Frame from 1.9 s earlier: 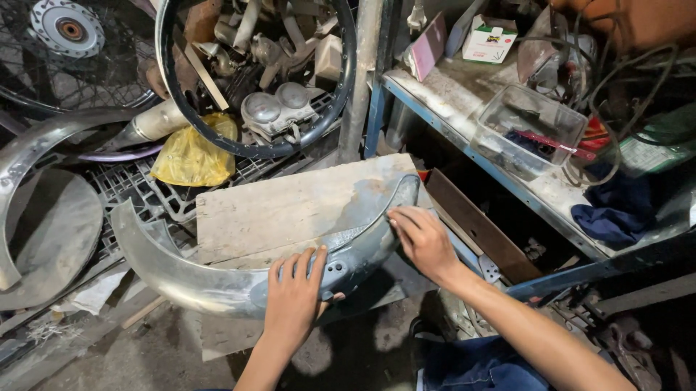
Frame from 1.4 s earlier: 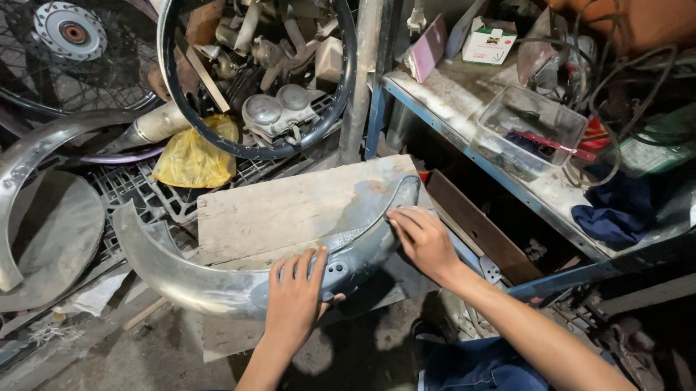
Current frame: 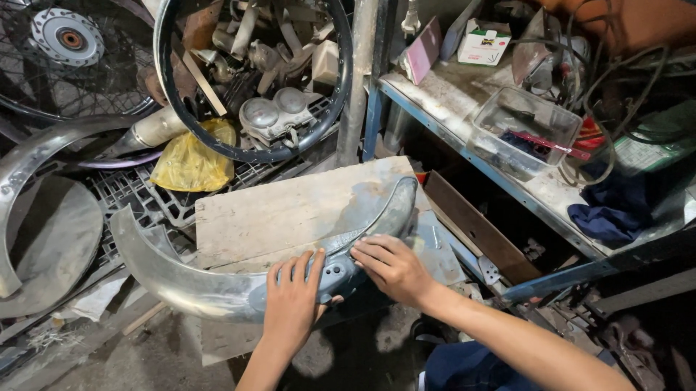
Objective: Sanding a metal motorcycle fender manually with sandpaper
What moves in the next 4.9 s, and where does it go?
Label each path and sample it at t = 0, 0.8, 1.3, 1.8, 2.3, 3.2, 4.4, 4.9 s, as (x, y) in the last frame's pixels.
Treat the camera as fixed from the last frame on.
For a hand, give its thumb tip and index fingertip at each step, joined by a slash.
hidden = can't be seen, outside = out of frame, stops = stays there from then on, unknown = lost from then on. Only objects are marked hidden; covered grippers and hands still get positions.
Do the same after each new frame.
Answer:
small piece of sandpaper: (360, 258) (384, 233) (380, 243) (374, 254) (367, 260) (378, 242) (371, 253) (380, 242)
right hand: (362, 262)/(353, 250) (384, 235)/(378, 227) (381, 244)/(373, 236) (374, 256)/(367, 249) (370, 263)/(362, 253) (378, 244)/(371, 234) (374, 251)/(365, 246) (380, 242)/(373, 235)

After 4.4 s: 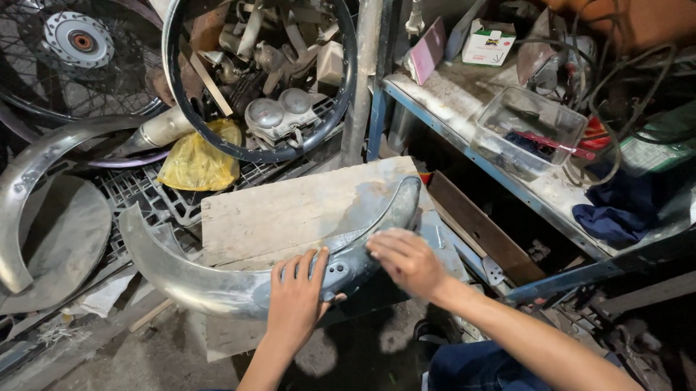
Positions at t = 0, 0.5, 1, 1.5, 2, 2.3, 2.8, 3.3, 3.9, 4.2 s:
small piece of sandpaper: (374, 251) (382, 240) (390, 230) (393, 226) (393, 228) (379, 252) (385, 246) (393, 234) (382, 248) (395, 227)
right hand: (377, 249)/(367, 244) (383, 241)/(376, 234) (391, 234)/(383, 225) (395, 231)/(390, 221) (393, 231)/(388, 222) (382, 256)/(373, 247) (387, 247)/(379, 241) (394, 237)/(386, 229) (386, 249)/(378, 242) (397, 228)/(391, 222)

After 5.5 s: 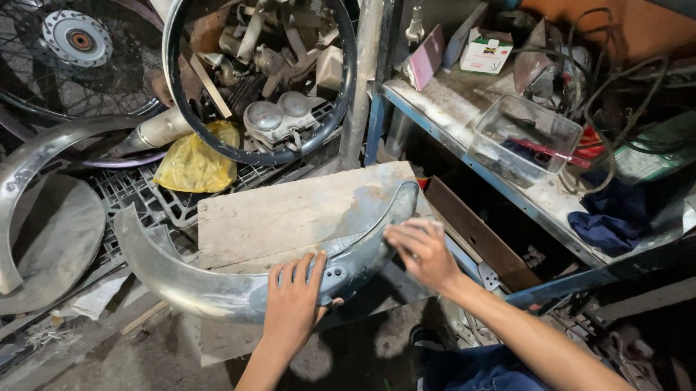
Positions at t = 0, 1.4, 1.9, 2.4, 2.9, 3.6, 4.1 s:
small piece of sandpaper: (390, 239) (383, 252) (386, 249) (388, 244) stops
right hand: (391, 242)/(384, 235) (385, 261)/(376, 249) (388, 255)/(380, 242) (389, 251)/(383, 239) stops

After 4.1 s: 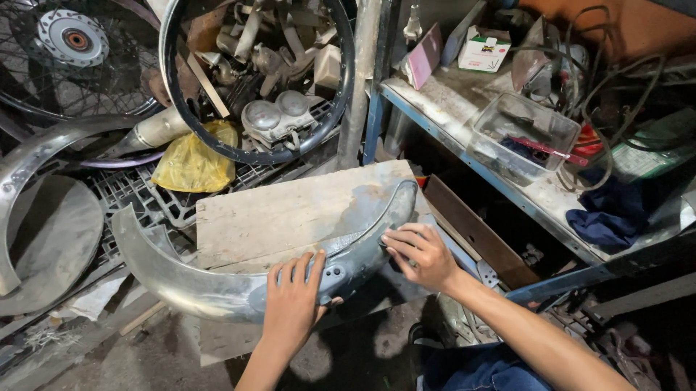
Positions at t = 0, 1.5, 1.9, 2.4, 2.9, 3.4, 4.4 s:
small piece of sandpaper: (388, 242) (395, 232) (394, 223) (392, 225) stops
right hand: (390, 248)/(384, 237) (393, 236)/(389, 225) (394, 226)/(389, 213) (391, 228)/(388, 218) (391, 227)/(388, 216) (390, 232)/(387, 217) (391, 236)/(390, 221)

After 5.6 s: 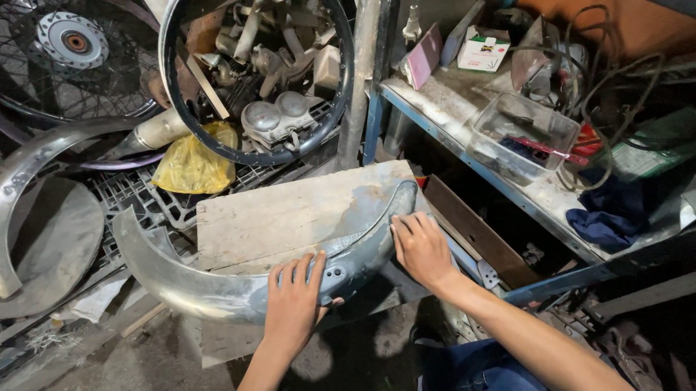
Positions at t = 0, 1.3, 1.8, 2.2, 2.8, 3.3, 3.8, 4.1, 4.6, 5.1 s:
small piece of sandpaper: (397, 222) (395, 236) (393, 238) (399, 229) (396, 237) (397, 236) (396, 241) (405, 226) (401, 228) (398, 227)
right hand: (393, 228)/(394, 217) (391, 245)/(390, 231) (390, 248)/(387, 233) (397, 238)/(394, 224) (395, 250)/(391, 234) (396, 250)/(392, 234) (395, 254)/(391, 237) (403, 234)/(401, 221) (400, 236)/(397, 224) (396, 234)/(394, 223)

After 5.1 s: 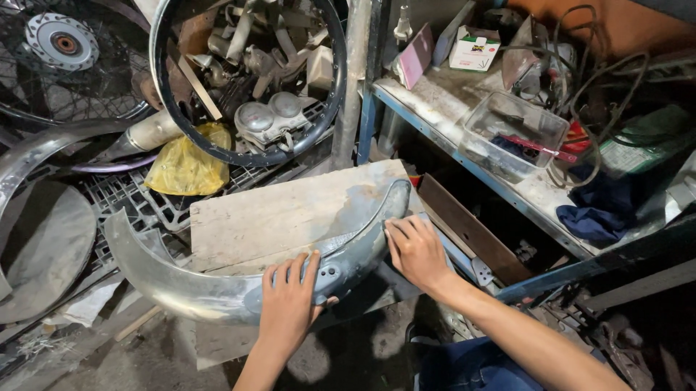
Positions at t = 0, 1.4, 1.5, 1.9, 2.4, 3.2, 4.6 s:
small piece of sandpaper: (391, 226) (395, 242) (401, 230) (402, 223) (401, 253) (401, 246) (399, 241)
right hand: (389, 233)/(387, 222) (383, 251)/(385, 230) (389, 241)/(391, 220) (392, 229)/(388, 218) (375, 253)/(377, 240) (380, 243)/(381, 230) (380, 236)/(381, 223)

